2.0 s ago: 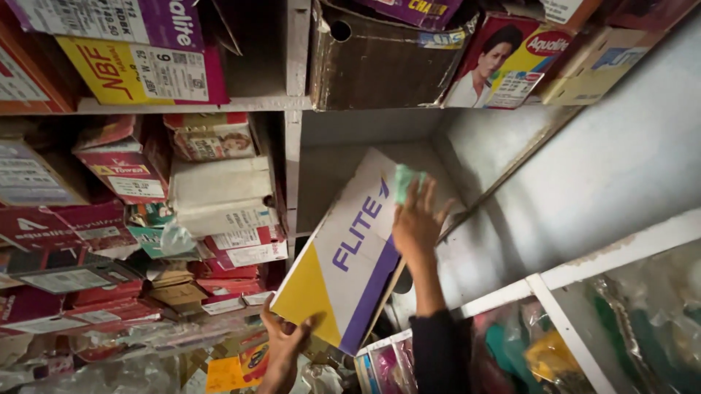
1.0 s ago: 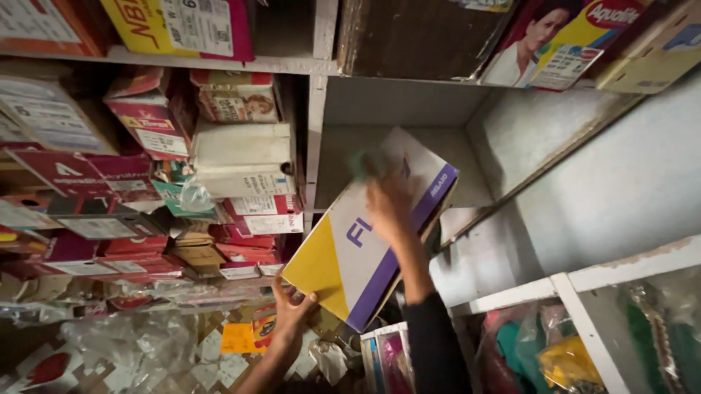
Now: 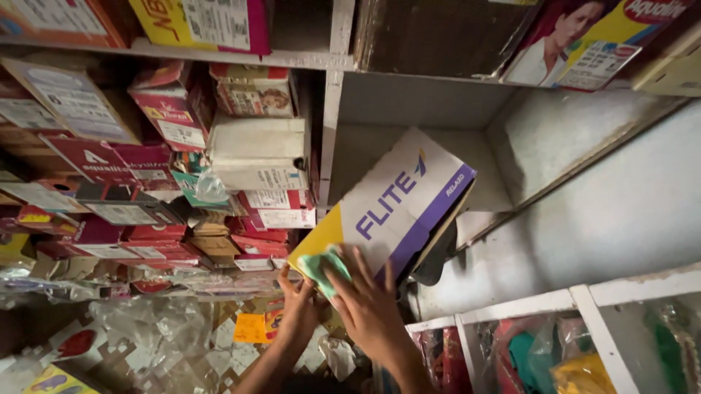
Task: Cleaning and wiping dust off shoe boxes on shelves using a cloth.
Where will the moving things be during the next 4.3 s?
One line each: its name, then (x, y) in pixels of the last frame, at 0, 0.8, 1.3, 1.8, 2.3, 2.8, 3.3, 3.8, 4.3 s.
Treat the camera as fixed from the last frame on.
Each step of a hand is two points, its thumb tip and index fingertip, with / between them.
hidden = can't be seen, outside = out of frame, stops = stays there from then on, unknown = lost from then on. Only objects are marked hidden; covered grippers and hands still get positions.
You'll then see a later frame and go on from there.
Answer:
white, yellow and purple Flite shoe box: (383, 219) (384, 220) (389, 217) (373, 220) (379, 223) (371, 218) (367, 216) (365, 220) (378, 218)
light green cloth: (323, 268) (314, 233) (330, 251) (379, 230) (410, 196) (353, 202) (311, 224) (351, 254) (326, 273)
right hand: (333, 297)/(321, 265) (336, 244)/(329, 208) (339, 274)/(338, 238) (366, 266)/(375, 231) (392, 224)/(409, 192) (358, 225)/(361, 193) (318, 261)/(306, 224) (345, 288)/(350, 250) (346, 289)/(349, 250)

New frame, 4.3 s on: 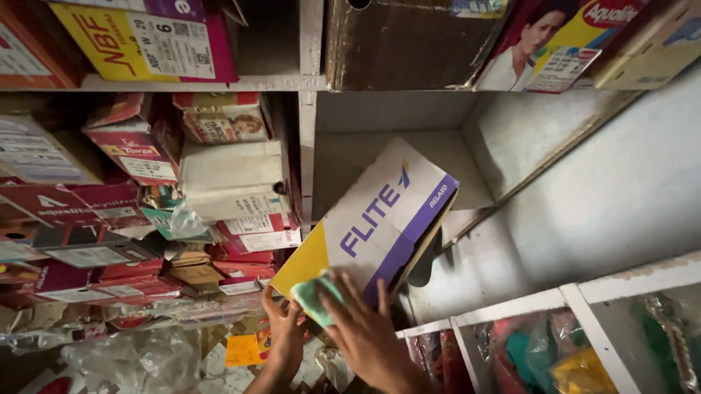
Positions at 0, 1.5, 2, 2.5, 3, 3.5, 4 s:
white, yellow and purple Flite shoe box: (365, 232) (366, 246) (369, 250) (375, 245) (373, 245) (365, 253) (370, 253)
light green cloth: (315, 298) (359, 194) (360, 202) (365, 197) (368, 191) (381, 172) (405, 240)
left hand: (295, 297)/(271, 283) (264, 359)/(259, 354) unknown
right hand: (338, 312)/(336, 272) (362, 219)/(361, 188) (364, 226)/(363, 195) (368, 223)/(368, 195) (370, 216)/(370, 188) (377, 200)/(375, 171) (401, 260)/(418, 232)

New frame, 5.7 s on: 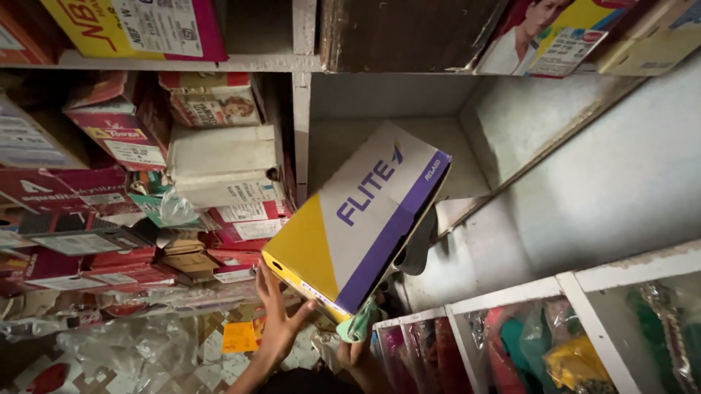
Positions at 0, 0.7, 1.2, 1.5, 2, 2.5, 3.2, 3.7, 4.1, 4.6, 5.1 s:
white, yellow and purple Flite shoe box: (356, 222) (354, 221) (356, 223) (346, 229) (341, 233) (338, 242) (341, 232) (336, 246) (334, 232) (323, 237) (304, 238)
light green cloth: hidden (377, 289) (361, 310) (420, 213) (368, 261) (322, 301) (396, 234) (385, 178) (302, 259) (357, 132) (303, 318)
left hand: (312, 294)/(257, 258) (328, 323)/(350, 304) (338, 314)/(346, 288) (332, 326)/(327, 297) (338, 344)/(293, 295) (315, 342)/(279, 310) (341, 339)/(290, 303) (341, 349)/(289, 315) (340, 341)/(256, 304) (317, 347)/(255, 300) (300, 357)/(213, 312)

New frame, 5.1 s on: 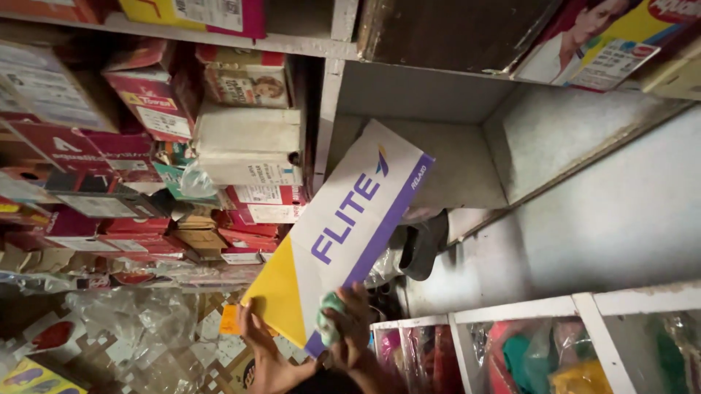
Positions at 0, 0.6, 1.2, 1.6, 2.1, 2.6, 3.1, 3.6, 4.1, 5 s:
white, yellow and purple Flite shoe box: (334, 239) (336, 251) (347, 248) (346, 250) (358, 253) (389, 270) (405, 257) (421, 268) (384, 250) (370, 236)
light green cloth: (330, 316) (422, 183) (363, 246) (452, 200) hidden hidden hidden (466, 309) (361, 277) (334, 250)
left hand: (326, 354)/(246, 305) (292, 345)/(235, 289) (294, 336)/(242, 284) (299, 338)/(244, 284) (316, 346)/(254, 290) (350, 381)/(293, 305) (364, 379)/(302, 299) (313, 324)/(308, 287) (285, 296)/(344, 308) (325, 340)/(302, 296)
right hand: (331, 324)/(324, 302) (407, 215)/(417, 190) (346, 276)/(366, 236) (439, 208)/(449, 193) (435, 273)/(440, 249) (444, 349)/(434, 311) (460, 326)/(436, 296) (452, 341)/(429, 308) (356, 299)/(375, 265) (325, 277)/(338, 240)

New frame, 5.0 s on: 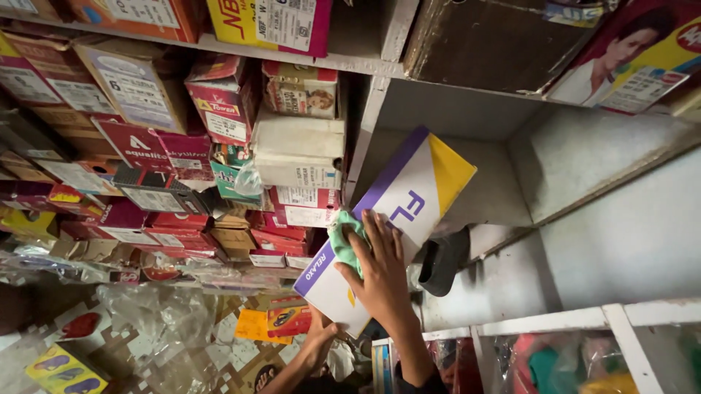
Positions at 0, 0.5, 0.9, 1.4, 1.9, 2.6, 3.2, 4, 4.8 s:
white, yellow and purple Flite shoe box: (383, 230) (381, 229) (376, 233) (373, 236) (372, 235) (373, 231) (372, 229) (358, 224) (343, 227)
light green cloth: (346, 238) (319, 255) (382, 170) (332, 262) (438, 180) (439, 165) (401, 158) (333, 337) (385, 241)
left hand: (336, 327)/(316, 287) (332, 319)/(315, 283) (331, 315)/(296, 284) (327, 319)/(299, 284) (329, 313)/(296, 291) (332, 310)/(298, 290) (329, 307)/(296, 285) (305, 301)/(293, 279) (346, 333)/(256, 278)
right hand: (337, 263)/(350, 228) (326, 278)/(320, 248) (382, 186)/(386, 170) (338, 278)/(336, 249) (435, 199)/(438, 186) (442, 178)/(445, 162) (402, 178)/(407, 151) (333, 321)/(354, 292) (382, 264)/(393, 247)

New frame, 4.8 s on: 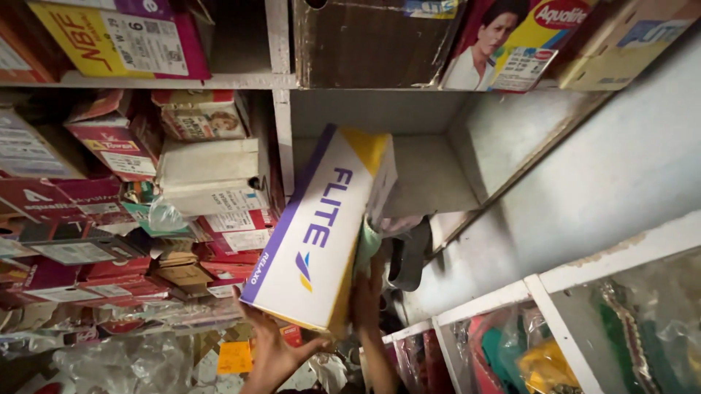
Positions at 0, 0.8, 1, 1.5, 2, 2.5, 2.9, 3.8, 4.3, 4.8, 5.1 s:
white, yellow and purple Flite shoe box: (323, 233) (344, 240) (344, 244) (343, 244) (334, 250) (344, 241) (345, 228) (348, 198) (363, 195) (431, 189) (464, 187)
light green cloth: (368, 243) (321, 269) (333, 217) (324, 241) (382, 225) (413, 335) (418, 275) (431, 250) (433, 266) (507, 266) (532, 267)
left hand: (332, 342)/(234, 294) (333, 336)/(243, 301) (332, 336)/(244, 304) (329, 335)/(241, 306) (322, 336)/(235, 311) (319, 318)/(254, 310) (328, 292)/(296, 295) (340, 270)/(324, 266) (371, 287)/(331, 252) (408, 264)/(389, 217) (449, 260)/(430, 205)
right hand: (366, 267)/(376, 248) (339, 281)/(350, 241) (343, 245)/(351, 207) (333, 266)/(337, 222) (395, 246)/(402, 215) (372, 389)/(385, 349) (398, 307)/(403, 282) (405, 265)/(410, 261) (393, 267)/(419, 252) (470, 255)/(501, 263) (499, 256)/(525, 270)

